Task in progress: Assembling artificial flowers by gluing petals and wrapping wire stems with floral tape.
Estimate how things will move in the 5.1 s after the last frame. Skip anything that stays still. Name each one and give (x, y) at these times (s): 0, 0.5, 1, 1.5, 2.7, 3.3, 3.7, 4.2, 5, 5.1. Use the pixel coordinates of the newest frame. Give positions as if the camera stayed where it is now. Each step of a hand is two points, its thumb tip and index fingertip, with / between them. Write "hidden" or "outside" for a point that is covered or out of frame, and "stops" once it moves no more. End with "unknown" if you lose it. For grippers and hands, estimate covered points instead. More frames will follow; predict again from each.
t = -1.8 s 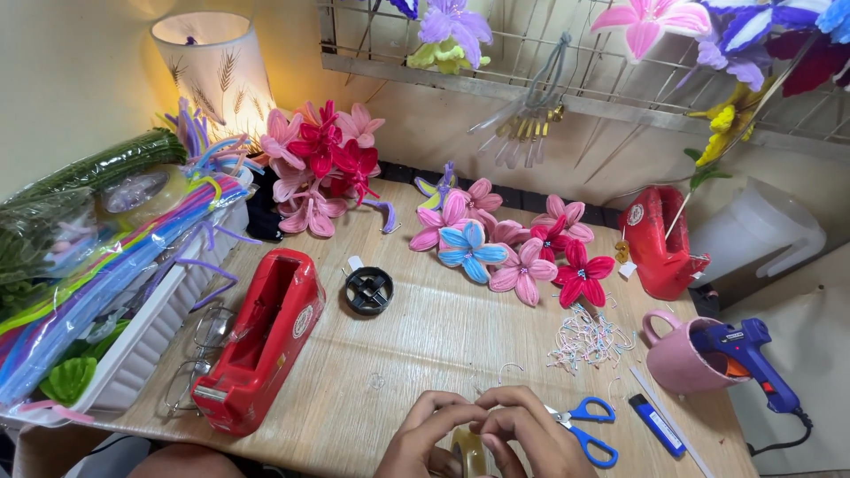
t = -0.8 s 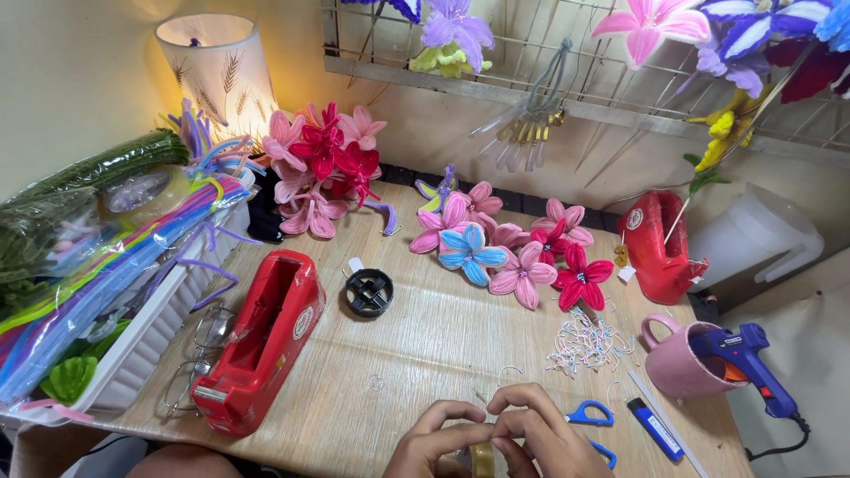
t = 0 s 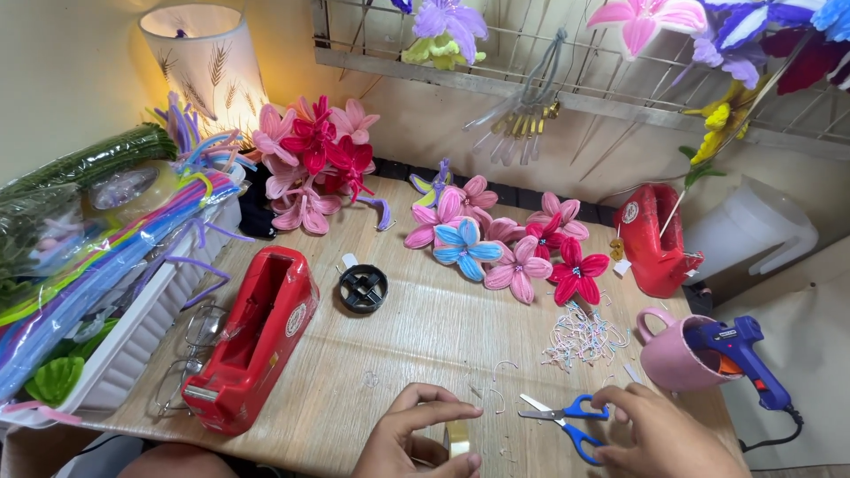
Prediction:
roll of clear yellowish tape: (457, 439) (443, 441) (447, 444) (456, 446) (444, 447) outside outside outside stops
blue-handled scissors: (564, 420) (567, 423) (564, 429) (519, 462) (566, 397) stops
left hand: (480, 457)/(483, 414) (463, 442)/(469, 417) (467, 469)/(473, 419) outside/(498, 453) outside/(473, 413) outside/(520, 476) outside/(517, 475) outside/(480, 449) outside/(480, 444) outside/(480, 443)
right hand: (593, 458)/(593, 414) (595, 447)/(592, 426) (583, 462)/(595, 436) outside/(551, 470) (591, 421)/(596, 398) (512, 476)/(505, 464) (522, 476)/outside outside outside/(505, 445) outside/(488, 468)

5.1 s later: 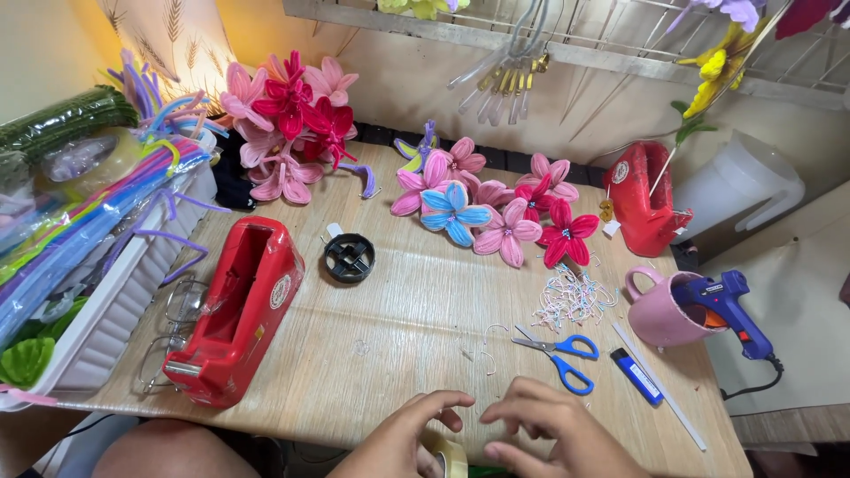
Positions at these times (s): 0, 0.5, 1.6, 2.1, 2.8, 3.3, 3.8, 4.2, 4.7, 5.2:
roll of clear yellowish tape: (449, 455) (448, 458) (458, 406) (477, 421) (461, 412) (434, 402) (453, 416) (467, 431) (458, 420) (455, 416)
blue-handled scissors: (555, 352) (555, 352) (555, 352) (555, 352) (554, 349) (559, 360) (527, 416) (518, 438) (556, 366) (563, 346)
left hand: outside/(471, 401) outside/(473, 401) (487, 428)/(494, 409) (498, 450)/(506, 406) (484, 440)/(483, 384) (464, 427)/(459, 365) (476, 454)/(482, 388) (481, 463)/(497, 410) (479, 462)/(486, 379) (478, 459)/(483, 373)
right hand: (485, 448)/(480, 425) (462, 459)/(473, 463) (503, 402)/(509, 416) (512, 398)/(517, 414) (580, 371)/(576, 342) (581, 374)/(587, 374) (549, 444)/(562, 415) (526, 446)/(559, 441) (574, 394)/(578, 385) (518, 386)/(497, 368)

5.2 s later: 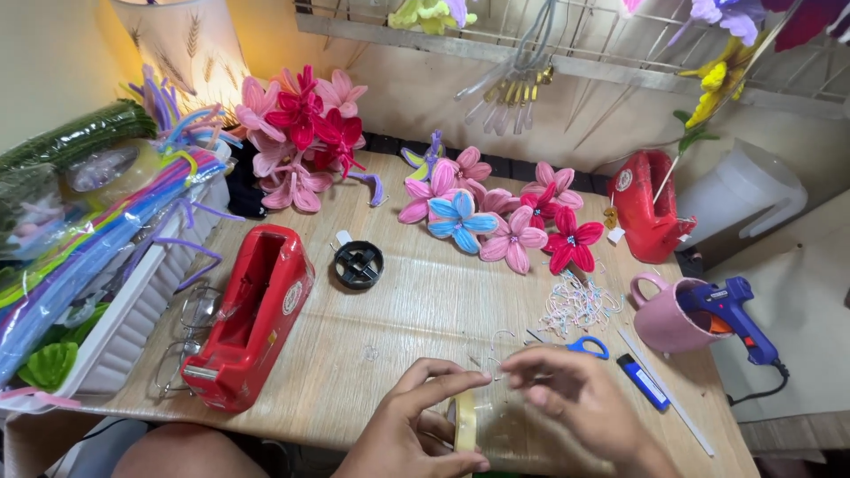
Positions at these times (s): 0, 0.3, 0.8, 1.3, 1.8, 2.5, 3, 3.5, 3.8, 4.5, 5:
roll of clear yellowish tape: (465, 424) (467, 433) (454, 430) (458, 432) (438, 414) (374, 356) (359, 358) (357, 354) (359, 354) (361, 356) (362, 363)
small bunch of thin flower stamens: hidden hidden hidden hidden hidden hidden hidden hidden (576, 309) (586, 309) (538, 341)
left hand: (488, 466)/(491, 381) (491, 477)/(500, 394) (477, 460)/(479, 376) (475, 455)/(473, 367) (459, 437)/(452, 354) (399, 392)/(439, 335) (399, 392)/(401, 334) (402, 388)/(396, 341) (405, 386)/(399, 342) (421, 384)/(420, 350) (469, 385)/(476, 372)
right hand: (526, 394)/(505, 376) (500, 414)/(502, 425) (592, 463)/outside (587, 468)/outside (600, 459)/outside (567, 352)/(574, 361) (586, 325)/(581, 326) (551, 326)/(547, 321) (576, 311)/(570, 311) (586, 315)/(576, 303) (545, 348)/(530, 322)

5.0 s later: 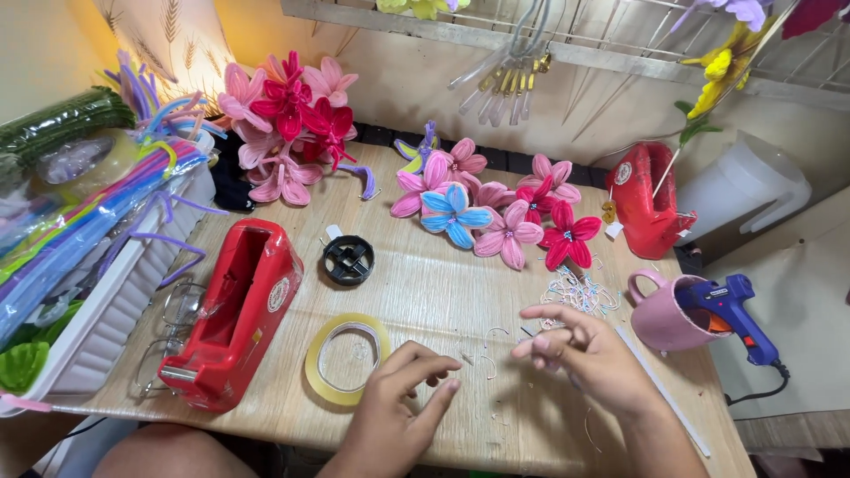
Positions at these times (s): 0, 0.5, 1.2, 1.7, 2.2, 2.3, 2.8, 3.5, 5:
small bunch of thin flower stamens: (530, 336) (475, 393) (472, 385) (459, 392) (441, 378) (442, 380) (448, 379) (474, 402) (477, 417)
left hand: (457, 381)/(464, 368) (471, 387)/(473, 388) (466, 395)/(465, 397) (465, 394)/(467, 398) (444, 380)/(445, 384) (445, 381)/(446, 387) (450, 381)/(452, 384) (477, 405)/(475, 403) (485, 423)/(483, 428)
right hand: (537, 343)/(522, 317) (479, 390)/(464, 368) (486, 381)/(481, 368) (472, 404)/(466, 360) (518, 336)/(514, 319) (526, 328)/(524, 321) (506, 331)/(512, 331) (482, 398)/(483, 397) (475, 414)/(474, 417)

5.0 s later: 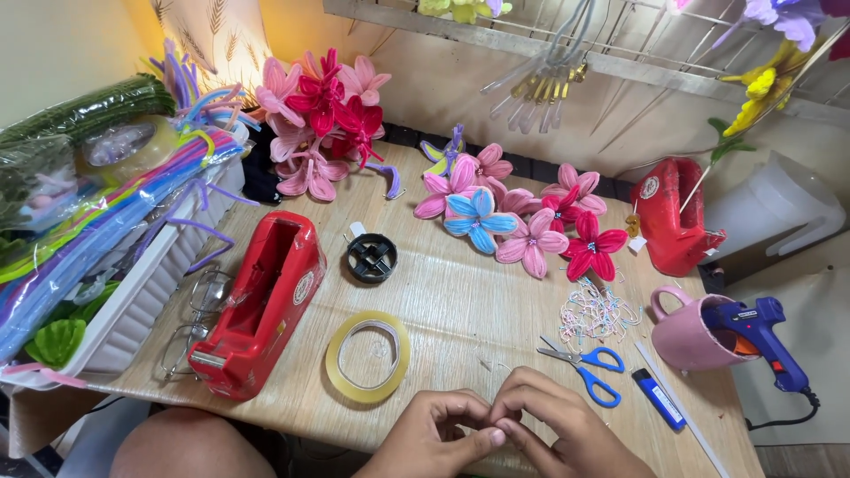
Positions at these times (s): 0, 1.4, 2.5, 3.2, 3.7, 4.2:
small bunch of thin flower stamens: (497, 426) (493, 417) (478, 387) (470, 371) (487, 392) (493, 411)
left hand: (504, 433)/(501, 437) (494, 426)/(493, 422) (479, 391)/(479, 390) (470, 378)/(473, 369) (486, 396)/(486, 388) (493, 412)/(495, 408)
right hand: (497, 423)/(496, 426) (596, 314)/(591, 311) (588, 317)/(584, 315) (529, 367)/(535, 349) (491, 402)/(499, 368) (491, 424)/(493, 380)

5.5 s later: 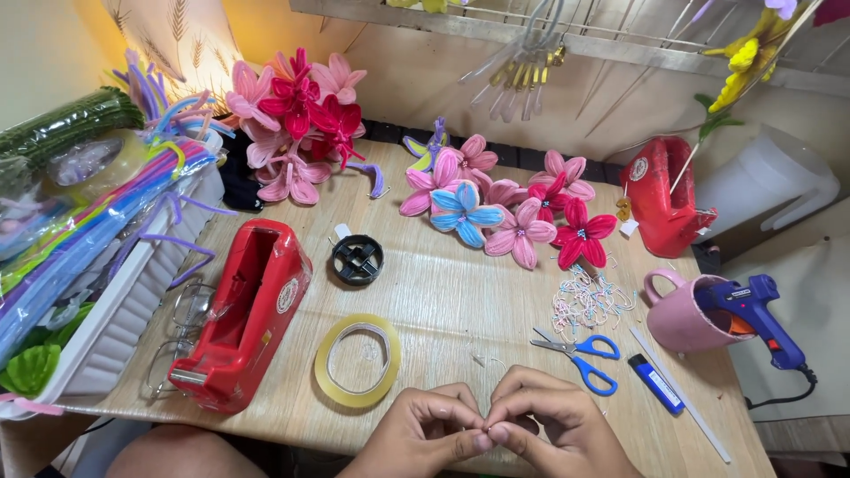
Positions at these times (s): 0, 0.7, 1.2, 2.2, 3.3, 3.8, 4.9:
small bunch of thin flower stamens: (485, 430) (487, 419) (484, 418) (471, 385) (469, 383) (467, 383) (483, 427)
left hand: (491, 441)/(494, 439) (490, 430)/(488, 429) (488, 427)/(483, 429) (475, 395)/(477, 391) (474, 392)/(475, 386) (474, 392)/(477, 390) (490, 434)/(489, 435)
right hand: (491, 429)/(485, 432) (587, 288)/(583, 286) (611, 287)/(605, 277) (595, 285)/(589, 289) (474, 397)/(473, 387) (476, 399)/(463, 369) (483, 423)/(487, 423)

